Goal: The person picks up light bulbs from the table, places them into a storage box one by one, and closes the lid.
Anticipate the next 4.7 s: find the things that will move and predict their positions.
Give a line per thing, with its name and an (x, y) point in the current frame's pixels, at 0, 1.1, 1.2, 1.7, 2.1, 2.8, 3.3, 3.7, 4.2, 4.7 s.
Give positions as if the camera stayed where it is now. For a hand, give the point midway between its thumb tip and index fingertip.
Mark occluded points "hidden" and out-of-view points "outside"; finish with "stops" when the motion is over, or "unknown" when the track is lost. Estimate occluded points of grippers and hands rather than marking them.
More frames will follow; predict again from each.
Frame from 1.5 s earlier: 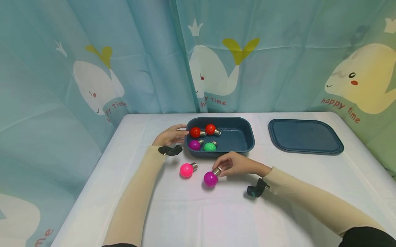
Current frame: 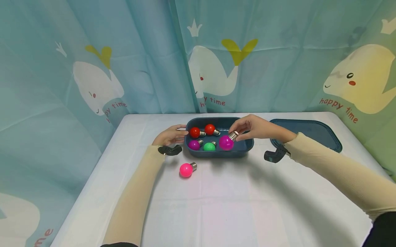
purple light bulb: (227, 142) (213, 128) (212, 129) (213, 131) (212, 134) (213, 137) (215, 137) stops
right hand: (233, 138) (218, 125) (217, 126) (217, 128) (216, 131) (217, 133) (221, 135) (223, 137) stops

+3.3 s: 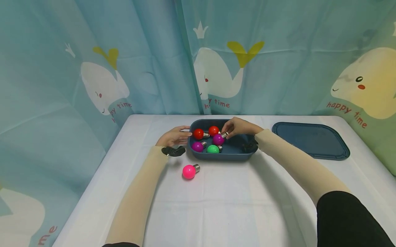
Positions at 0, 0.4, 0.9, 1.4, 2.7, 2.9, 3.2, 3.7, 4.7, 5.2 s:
right hand: (225, 137) (227, 139) (227, 140) (229, 137) (232, 136) (231, 138) (228, 141) (216, 153) (201, 169) (197, 170)

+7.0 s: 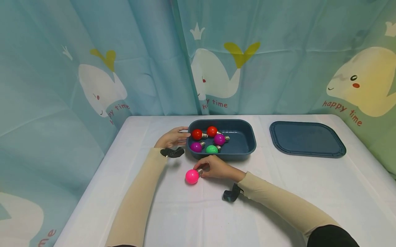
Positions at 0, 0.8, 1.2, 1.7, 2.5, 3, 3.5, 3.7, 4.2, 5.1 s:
pink light bulb: (193, 176) (196, 177) (200, 176) (211, 171) (235, 147) (239, 135) (233, 138) (231, 141) (232, 146) (227, 144)
right hand: (197, 174) (202, 174) (206, 174) (217, 169) (242, 144) (245, 131) (237, 133) (235, 137) (235, 141) (230, 140)

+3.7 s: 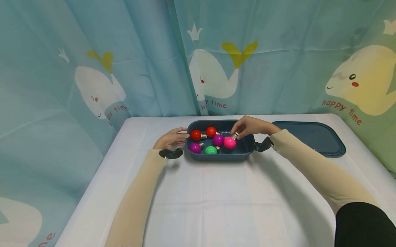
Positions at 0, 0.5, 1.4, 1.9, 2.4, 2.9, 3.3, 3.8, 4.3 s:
left hand: (188, 134) (188, 133) (188, 133) (188, 133) (188, 133) (183, 128) (201, 122) (248, 123) (276, 132)
right hand: (234, 137) (234, 142) (229, 141) (231, 137) (236, 132) (244, 124) (263, 120) (302, 120) (332, 126)

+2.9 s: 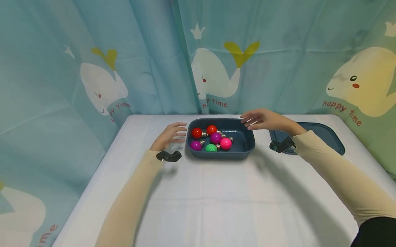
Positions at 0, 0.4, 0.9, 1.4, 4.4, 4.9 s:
dark blue box lid: (311, 135) (311, 135) (311, 135) (311, 135) (311, 141) (321, 134)
left hand: (184, 126) (203, 120) (249, 122) (276, 131) (275, 140) (278, 134)
right hand: (244, 123) (264, 119) (302, 120) (332, 127) unknown

